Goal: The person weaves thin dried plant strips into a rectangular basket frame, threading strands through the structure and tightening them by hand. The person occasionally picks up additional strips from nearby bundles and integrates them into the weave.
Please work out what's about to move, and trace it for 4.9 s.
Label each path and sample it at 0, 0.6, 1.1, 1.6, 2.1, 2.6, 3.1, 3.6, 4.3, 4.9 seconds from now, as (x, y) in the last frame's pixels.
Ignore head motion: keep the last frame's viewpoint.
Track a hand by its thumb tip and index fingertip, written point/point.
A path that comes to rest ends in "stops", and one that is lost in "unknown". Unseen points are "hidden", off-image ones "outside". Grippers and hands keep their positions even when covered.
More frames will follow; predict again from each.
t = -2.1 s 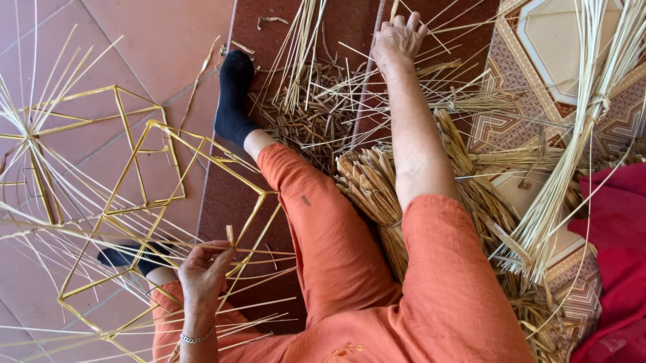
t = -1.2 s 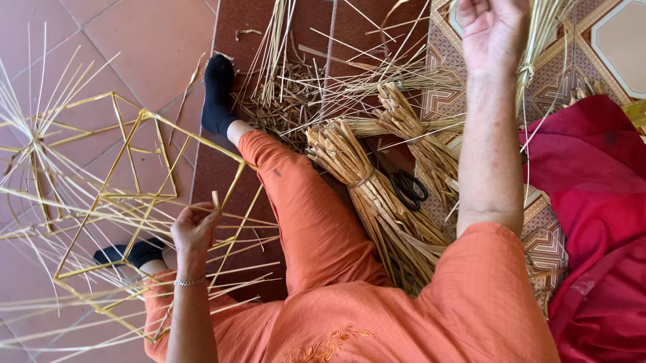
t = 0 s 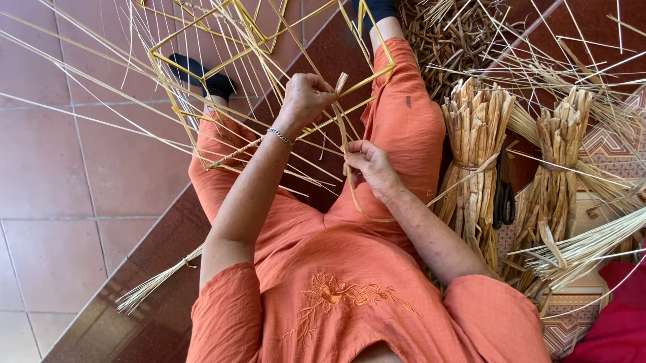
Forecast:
flat tan dried plant strip: (348, 161) (346, 140) (418, 14) (326, 39) (362, 55) (369, 105) (339, 57) (367, 28) (372, 118) (425, 137)
left hand: (336, 95)/(331, 98) (333, 94)/(332, 89) (340, 96)/(336, 85) (338, 99)/(338, 91) (343, 104)/(338, 94) (343, 101)/(345, 95) (345, 100)/(334, 81) (346, 104)/(345, 101) (344, 106)/(337, 83) (190, 146)/(193, 139)
right hand: (348, 155)/(346, 151) (351, 152)/(347, 140) (347, 23)/(354, 28) (369, 78)/(371, 81) (342, 100)/(348, 104) (376, 107)/(376, 116) (333, 1)/outside (367, 71)/(375, 77) (373, 118)/(375, 121) (461, 166)/(467, 160)

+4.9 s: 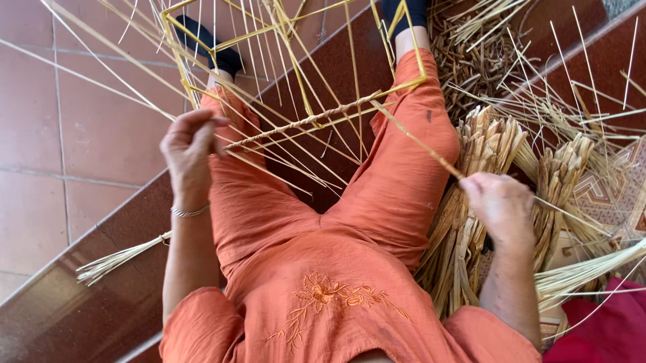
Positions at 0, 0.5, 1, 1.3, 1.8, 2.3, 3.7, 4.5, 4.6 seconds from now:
yellow rectangular basket frame: (295, 61) (314, 99) (332, 83) (336, 79) (339, 89) (361, 89) (284, 97) stops
flat tan dried plant strip: (434, 153) (399, 139) (427, 140) (428, 134) (429, 150) (456, 181) hidden hidden hidden
small bunch of thin pale reeds: hidden (203, 126) (233, 118) (231, 123) (213, 100) (166, 133) outside outside outside
left hand: (210, 122)/(214, 115) (194, 181)/(192, 175) (261, 171)/(256, 174) (255, 176)/(255, 176) (241, 146)/(227, 144) (207, 165)/(210, 165) (255, 158)/(258, 146) (284, 149)/(289, 142) (286, 148)/(291, 140)
right hand: (464, 186)/(470, 181) (404, 141)/(406, 134) (436, 142)/(438, 141) (438, 138)/(440, 135) (437, 152)/(439, 149) (449, 149)/(454, 140) (336, 27)/(329, 24) (342, 50)/(341, 45) (337, 55)/(335, 52)

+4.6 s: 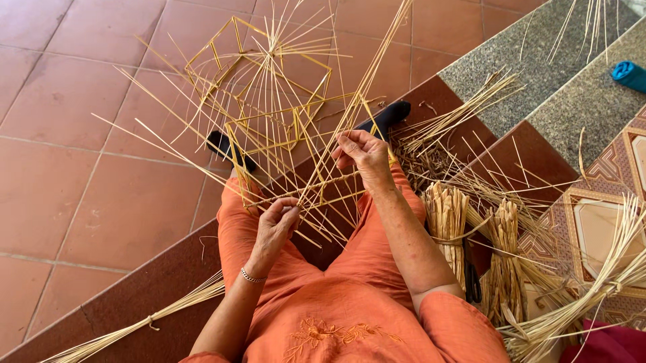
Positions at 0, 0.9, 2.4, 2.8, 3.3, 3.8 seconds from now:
small bunch of thin pale reeds: (353, 101) (122, 244) (156, 210) stops
thin pale reed: hidden (345, 174) (317, 167) (339, 152) (335, 159) (342, 146)
left hand: (296, 208)/(300, 202) (172, 290)/(169, 288) (265, 207)/(269, 205) (276, 209)/(287, 208) (284, 212)/(290, 209) (288, 208)/(297, 204)
right hand: (343, 138)/(340, 137) (395, 132)/(395, 131) (327, 152)/(327, 147) (330, 154)/(330, 149) (327, 160)/(326, 154) (319, 167)/(317, 164)

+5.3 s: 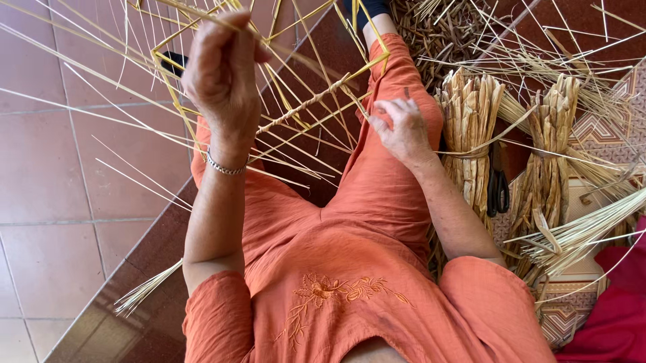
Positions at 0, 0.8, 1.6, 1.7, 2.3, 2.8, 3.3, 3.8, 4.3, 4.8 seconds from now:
yellow rectangular basket frame: (273, 71) (270, 65) (262, 62) (262, 62) (267, 61) (267, 61) (264, 62) (263, 56) (258, 62) (266, 57)
flat tan dried plant strip: (363, 113) (377, 95) (333, 37) (328, 30) (344, 90) (342, 101) (352, 95) (341, 97) (357, 97) (359, 33)
thin pale reed: (293, 55) (293, 34) hidden hidden hidden hidden hidden hidden hidden hidden
left hand: (244, 31)/(248, 21) (329, 49)/(328, 53) (344, 73)/(342, 65) (343, 75)/(342, 68) (344, 80)/(337, 77) (341, 77)/(340, 76) (339, 84)/(336, 63) (347, 75)/(347, 69) (336, 79)/(338, 66) (347, 82)/(342, 72)
right hand: (369, 120)/(374, 109) (385, 97)/(382, 109) unknown

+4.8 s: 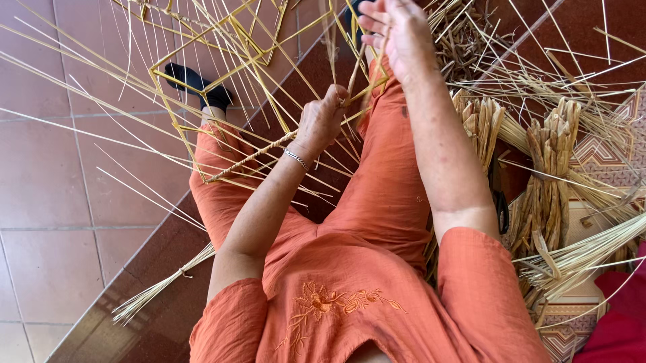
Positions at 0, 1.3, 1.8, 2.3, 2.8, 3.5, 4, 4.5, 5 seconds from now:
yellow rectangular basket frame: (271, 81) (267, 78) (266, 75) (267, 80) (268, 77) (269, 78) (283, 78) (299, 87) (303, 97)
flat tan dried plant strip: (358, 61) (387, 92) (340, 54) (348, 73) (359, 72) (361, 102) (373, 114) (394, 128) (385, 150)
left hand: (348, 105)/(343, 95) (347, 103)/(339, 86) (349, 103)/(348, 95) (344, 108)/(345, 89) (350, 105)/(344, 85) (359, 106)/(354, 106) (364, 105)/(358, 87) (364, 118)/(360, 99) (366, 122)/(361, 106)
right hand: outside/(373, 2) (391, 85)/(397, 94) (338, 5)/outside (360, 122)/(364, 110) (362, 42)/(379, 39) (364, 114)/(362, 107) (361, 121)/(366, 136) (363, 142)/(369, 154) (377, 160)/(385, 164)

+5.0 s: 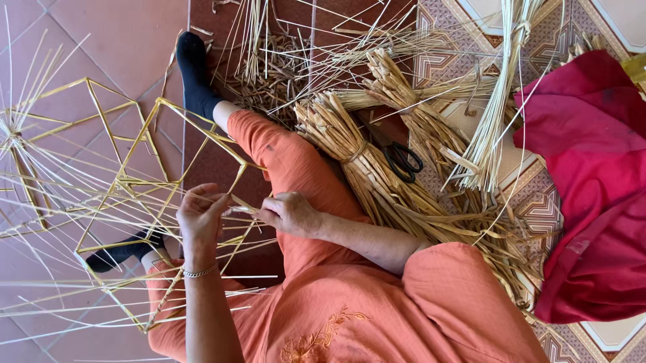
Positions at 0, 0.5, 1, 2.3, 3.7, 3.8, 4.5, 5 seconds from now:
yellow rectangular basket frame: (167, 217) (161, 213) (149, 210) (153, 223) (154, 229) stops
flat tan dried plant strip: (247, 209) (230, 214) (249, 213) (256, 229) (165, 262) stops
thin pale reed: hidden hidden (245, 15) (208, 10) (111, 135) (96, 140) (149, 162) (140, 204)
left hand: (227, 194)/(215, 186) (219, 189)/(208, 180) (219, 199)/(217, 192) (219, 201)/(212, 191) (55, 118)/(60, 105) (27, 126)/(38, 113) outside (111, 201)/(104, 191)
right hand: (255, 216)/(267, 212) (254, 212)/(264, 208) (223, 66)/(224, 69) (226, 66)/(227, 67) (257, 219)/(251, 218) (260, 217)/(254, 217) (253, 205)/(246, 205) (238, 197)/(244, 187)

